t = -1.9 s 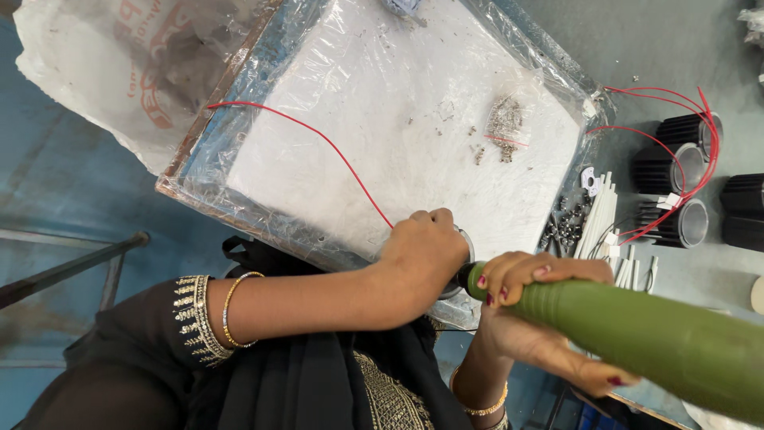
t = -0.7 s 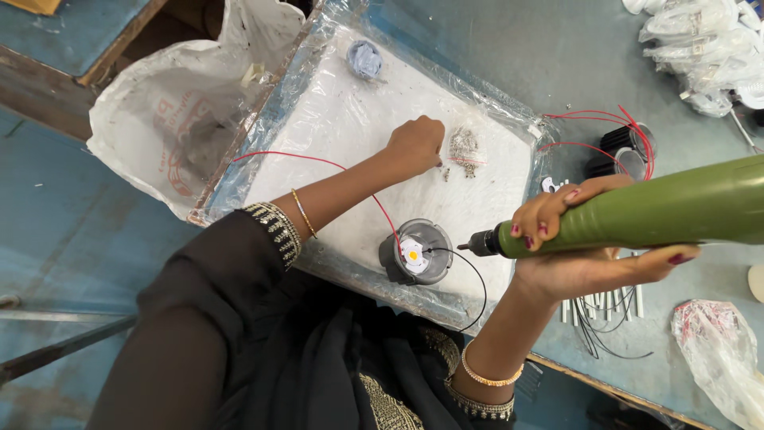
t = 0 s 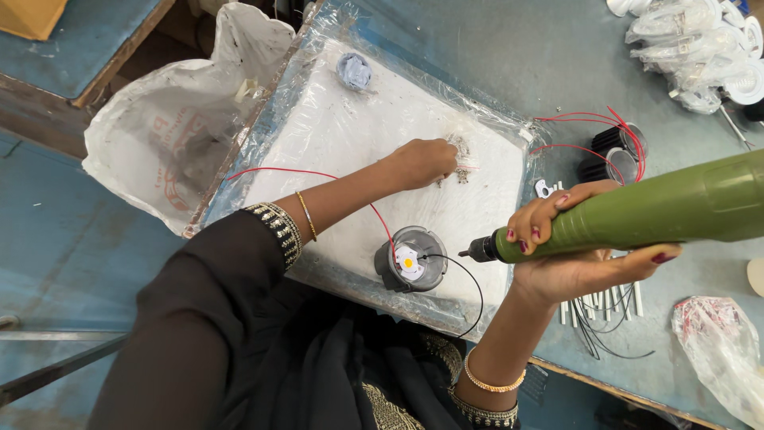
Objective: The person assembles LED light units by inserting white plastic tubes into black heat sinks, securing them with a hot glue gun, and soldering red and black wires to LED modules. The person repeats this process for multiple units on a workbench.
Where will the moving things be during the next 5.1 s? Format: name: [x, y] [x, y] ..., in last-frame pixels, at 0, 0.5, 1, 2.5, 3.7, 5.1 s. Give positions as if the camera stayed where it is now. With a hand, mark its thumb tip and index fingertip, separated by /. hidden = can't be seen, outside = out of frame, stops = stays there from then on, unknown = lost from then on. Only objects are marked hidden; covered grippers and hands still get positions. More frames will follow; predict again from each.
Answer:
green electric screwdriver: [639, 215] [638, 219] [644, 201] [606, 207] [596, 238] [596, 258]
black heat sink with LED module and wires: [411, 259] [411, 259] [411, 259] [412, 264] [420, 271] [415, 280]
small metal screw: hidden hidden [445, 242] [420, 251] hidden hidden
left hand: [442, 174]/[439, 175] [440, 175]/[438, 170] [443, 248]/[449, 224] [395, 300]/[420, 233] [412, 306]/[420, 226] [415, 267]/[424, 269]
right hand: [695, 267]/[565, 219] [695, 276]/[561, 225] [721, 262]/[570, 210] [625, 258]/[513, 211] [635, 293]/[517, 236] [645, 312]/[530, 251]

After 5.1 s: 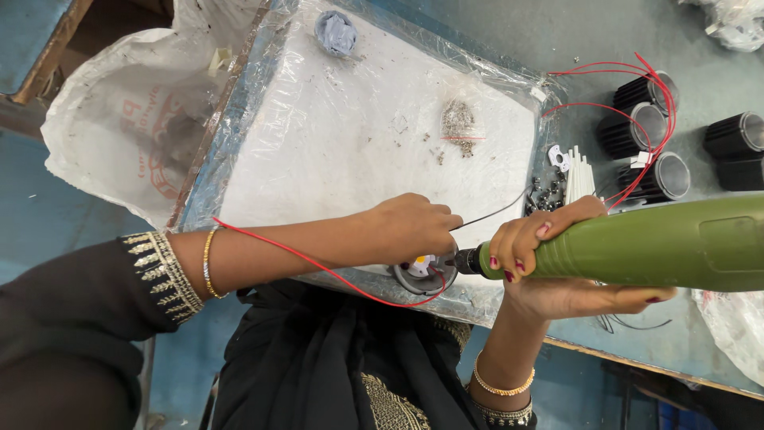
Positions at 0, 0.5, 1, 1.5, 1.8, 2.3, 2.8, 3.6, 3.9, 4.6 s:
green electric screwdriver: [633, 247] [634, 259] [633, 261] [636, 265] [623, 267] [619, 259] [677, 189] hidden hidden hidden
left hand: [423, 252]/[433, 253] [415, 269]/[439, 259] [412, 267]/[445, 265] [414, 265]/[443, 268] [419, 276]/[434, 261] [418, 270]/[435, 252] [415, 267]/[439, 245] [417, 258]/[432, 245] [418, 260]/[431, 249] [418, 279]/[424, 266]
right hand: [690, 308]/[555, 239] [697, 324]/[558, 248] [699, 327]/[559, 251] [696, 332]/[555, 257] [689, 329]/[552, 254] [681, 320]/[547, 251] outside/[657, 185] [454, 249]/[455, 234] [455, 253]/[459, 235] [456, 257]/[458, 238]

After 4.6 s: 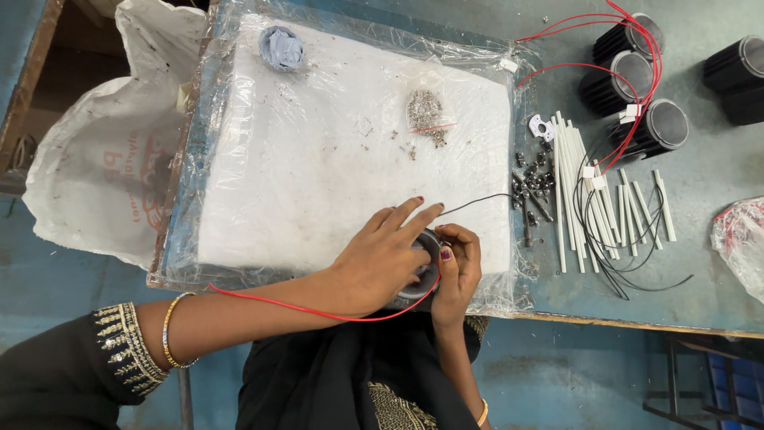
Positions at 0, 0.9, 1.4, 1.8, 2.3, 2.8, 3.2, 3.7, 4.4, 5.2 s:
black heat sink with LED module and wires: [417, 270] [417, 274] [416, 275] [412, 278] [412, 272] [410, 272] [409, 270] [408, 266] [407, 261] [404, 262]
left hand: [410, 278]/[414, 264] [411, 271]/[419, 269] [415, 273]/[422, 270] [418, 276]/[423, 274] [398, 274]/[415, 276] [398, 270]/[413, 275] [395, 268]/[411, 275] [400, 274]/[421, 265] [396, 300]/[407, 221] [398, 300]/[407, 223]
right hand: [445, 249]/[446, 229] [444, 252]/[447, 232] [443, 255]/[446, 236] [443, 257]/[446, 239] [443, 258]/[444, 240] [442, 257]/[444, 240] [442, 257]/[444, 238] [452, 245]/[444, 237] [474, 139]/[474, 139] [412, 277]/[412, 270]

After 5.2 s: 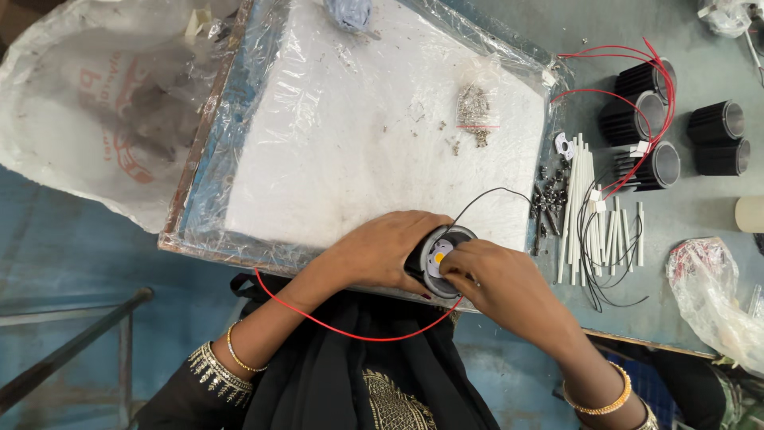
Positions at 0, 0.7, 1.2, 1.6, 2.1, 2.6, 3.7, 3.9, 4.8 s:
green electric screwdriver: hidden hidden outside [642, 180] [618, 300] [594, 297] outside outside outside
black heat sink with LED module and wires: [439, 259] [447, 260] [447, 257] [450, 256] [452, 257] [454, 259] [451, 248] [480, 234] [461, 199]
left hand: [430, 295]/[447, 222] [428, 296]/[450, 219] [428, 293]/[450, 217] [434, 292]/[454, 218] [437, 295]/[455, 215] [442, 290]/[456, 222] [440, 293]/[464, 208] [462, 287]/[502, 188] [449, 253]/[485, 157]
right hand: [449, 276]/[448, 268] [633, 115]/[649, 84] outside outside/[718, 175] [654, 305]/[649, 274] [638, 311]/[633, 290] outside [579, 202]/[548, 174] [509, 158]/[484, 129]

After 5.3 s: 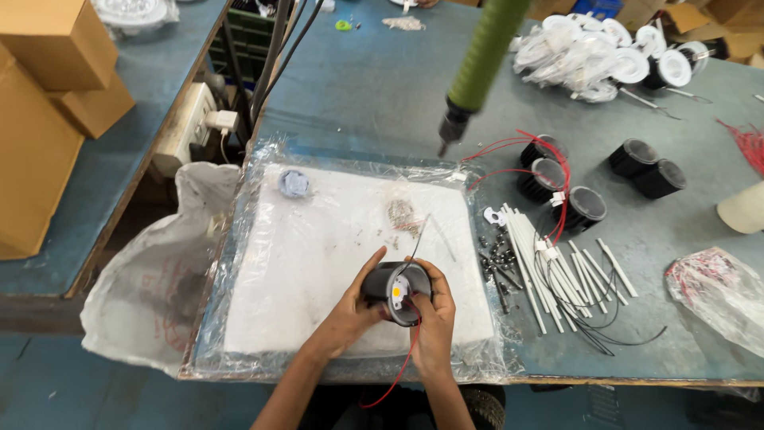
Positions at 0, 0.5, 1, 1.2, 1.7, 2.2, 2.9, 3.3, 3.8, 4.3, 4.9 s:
black heat sink with LED module and wires: [398, 291] [385, 300] [383, 296] [386, 298] [388, 298] [393, 303] [387, 300] [390, 334] [383, 375] [381, 331] [385, 322]
left hand: [390, 319]/[381, 250] [356, 293]/[378, 263] [354, 284]/[383, 275] [357, 287]/[382, 270] [363, 291]/[382, 269] [376, 308]/[388, 274] [357, 302]/[382, 262] [345, 276]/[375, 284] [161, 247]/[177, 257] [215, 287]/[149, 277] [375, 327]/[373, 290]
right hand: [412, 292]/[416, 261] [447, 226]/[425, 218] [442, 320]/[431, 347] [418, 336]/[415, 366] [414, 325]/[409, 352] [414, 319]/[408, 345] [420, 316]/[422, 281] [420, 325]/[408, 298] [416, 361]/[403, 328] [401, 325]/[395, 302] [411, 359]/[397, 334]

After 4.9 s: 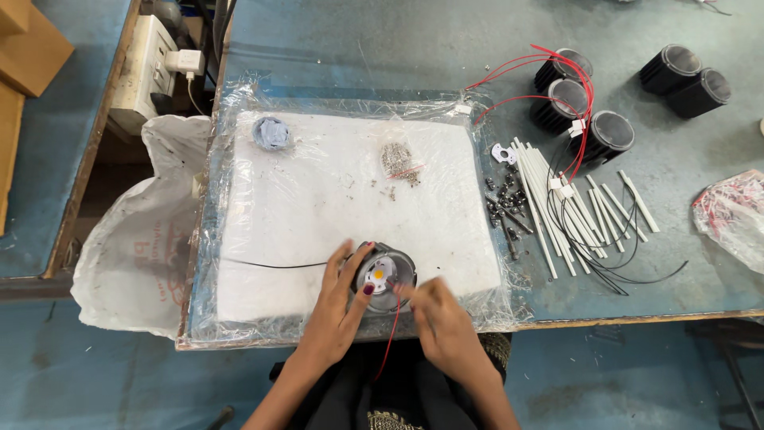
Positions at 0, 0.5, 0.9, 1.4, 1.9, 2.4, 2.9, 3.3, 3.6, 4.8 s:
black heat sink with LED module and wires: [383, 278] [383, 276] [380, 277] [380, 278] [382, 277] [385, 282] [392, 292] [396, 286] [397, 283] [406, 278]
left hand: [373, 284]/[369, 245] [367, 277]/[369, 247] [357, 275]/[366, 248] [355, 280]/[365, 251] [356, 283]/[368, 255] [370, 299]/[378, 269] [352, 271]/[359, 259] [365, 250]/[371, 253] [352, 237]/[360, 241] [384, 280]/[355, 246]
right hand: [414, 312]/[397, 288] [539, 292]/[525, 285] [431, 326]/[423, 341] [399, 305]/[397, 329] [396, 302]/[395, 326] [380, 297]/[380, 299] [394, 304]/[394, 308] [397, 304]/[394, 312] [443, 268]/[435, 261] [422, 226]/[417, 233]

